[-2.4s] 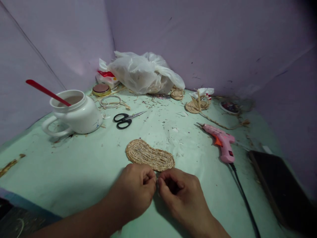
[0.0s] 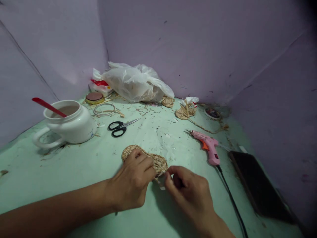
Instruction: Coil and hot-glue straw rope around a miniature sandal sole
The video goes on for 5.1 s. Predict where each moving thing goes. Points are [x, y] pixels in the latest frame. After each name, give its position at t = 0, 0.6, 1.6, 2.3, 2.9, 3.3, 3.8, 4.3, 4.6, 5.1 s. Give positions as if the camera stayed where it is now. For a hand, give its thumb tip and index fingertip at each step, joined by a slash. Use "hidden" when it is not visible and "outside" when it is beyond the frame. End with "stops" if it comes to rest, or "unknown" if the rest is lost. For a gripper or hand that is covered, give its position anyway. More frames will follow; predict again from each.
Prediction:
small white tape strip: [162, 186] [175, 175] hidden hidden hidden hidden hidden hidden hidden hidden
left hand: [147, 178]/[150, 183] [146, 175]/[149, 180] [149, 175]/[151, 180] [148, 178]/[150, 181] [150, 179]/[157, 177] [149, 174]/[155, 174] [149, 175]/[156, 176] stops
right hand: [169, 175]/[165, 180] [184, 178]/[185, 187] [248, 143]/[254, 134] [168, 183]/[166, 189] [168, 181]/[166, 186] [169, 191]/[166, 196] [173, 179]/[170, 183] [175, 169]/[171, 171] [177, 170]/[173, 170] [168, 185]/[162, 183]

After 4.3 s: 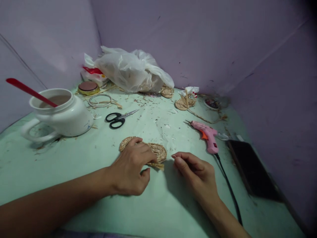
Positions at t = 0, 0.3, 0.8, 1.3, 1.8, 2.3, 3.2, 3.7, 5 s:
left hand: [148, 170]/[157, 165] [151, 164]/[155, 167] [151, 167]/[156, 167] [148, 162]/[153, 165] [154, 170]/[159, 165] [152, 163]/[155, 168] [149, 167]/[152, 169] [150, 160]/[153, 164] [149, 165]/[152, 171]
right hand: [176, 158]/[171, 160] [179, 159]/[174, 159] [169, 174]/[163, 172] [164, 178]/[158, 180] [164, 168]/[156, 168] [165, 167]/[157, 166] [162, 166]/[160, 172] [161, 170]/[156, 175] [162, 151]/[160, 150]

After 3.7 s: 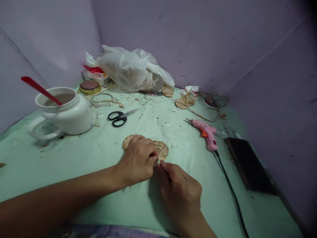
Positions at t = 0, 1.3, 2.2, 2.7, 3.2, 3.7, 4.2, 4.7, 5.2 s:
left hand: [153, 157]/[155, 161] [151, 161]/[154, 168] [158, 160]/[159, 166] [153, 166]/[155, 170] [157, 162]/[158, 167] [157, 160]/[157, 164] [156, 163]/[157, 171] [155, 164]/[158, 170] [157, 162]/[156, 169]
right hand: [164, 166]/[159, 171] [164, 148]/[162, 147] [168, 157]/[168, 156] [165, 167]/[159, 163] [168, 177]/[160, 176] [167, 170]/[171, 174] [168, 164]/[168, 162] [172, 173]/[160, 173] [170, 167]/[162, 163]

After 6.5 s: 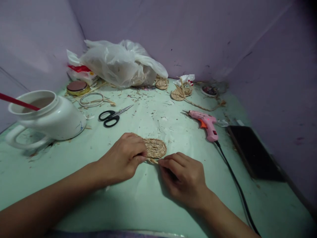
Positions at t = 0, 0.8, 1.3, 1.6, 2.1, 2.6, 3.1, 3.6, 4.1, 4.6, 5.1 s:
woven straw sandal sole: [145, 147] [145, 145] [143, 153] [143, 151] [137, 154] [133, 148] [137, 144] [139, 146] [140, 145] stops
left hand: [144, 155]/[145, 161] [150, 153]/[151, 153] [152, 153]/[154, 152] [162, 138]/[156, 149] [138, 166]/[137, 168] [153, 166]/[149, 163] [143, 161]/[145, 163] [139, 157]/[140, 166] [147, 169]/[142, 167] [143, 158]/[142, 163] [140, 155]/[140, 160]
right hand: [164, 166]/[158, 165] [161, 172]/[152, 170] [162, 174]/[151, 172] [162, 173]/[150, 169] [155, 161]/[157, 159] [154, 156]/[151, 157] [154, 156]/[151, 157] [153, 165]/[151, 165] [156, 163]/[154, 165] [160, 163]/[159, 168] [162, 163]/[160, 167]

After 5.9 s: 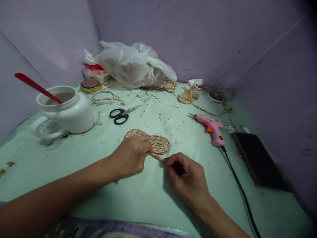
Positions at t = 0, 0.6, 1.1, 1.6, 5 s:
woven straw sandal sole: [148, 142] [148, 141] [150, 144] [148, 146] [151, 135]
pink hot glue gun: [212, 126] [212, 126] [214, 125] [222, 120] [202, 155]
left hand: [147, 150]/[151, 156] [145, 149]/[154, 152] [136, 150]/[153, 137] [136, 153]/[150, 140] [140, 144]/[150, 129]
right hand: [171, 166]/[167, 166] [186, 149]/[183, 145] [211, 132]/[218, 135] [208, 136]/[205, 135] [200, 164]/[193, 151]

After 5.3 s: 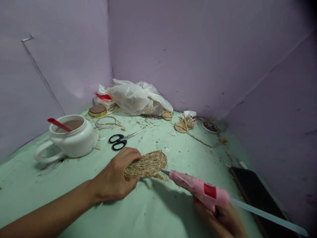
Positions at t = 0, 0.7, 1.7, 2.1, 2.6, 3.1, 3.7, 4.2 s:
woven straw sandal sole: [145, 165] [145, 165] [144, 174] [147, 173] [149, 173] stops
pink hot glue gun: [204, 191] [207, 188] [207, 159] [209, 163] stops
left hand: [135, 174]/[144, 159] [135, 174]/[143, 159] [135, 182]/[146, 168] [143, 188]/[153, 167] [145, 183]/[152, 170] [144, 182]/[152, 169] stops
right hand: [198, 206]/[194, 194] [199, 202]/[195, 195] [209, 169]/[215, 176] [167, 193]/[162, 190] [168, 185]/[160, 184] [164, 179]/[161, 178] [168, 183]/[166, 180] [168, 179]/[168, 184]

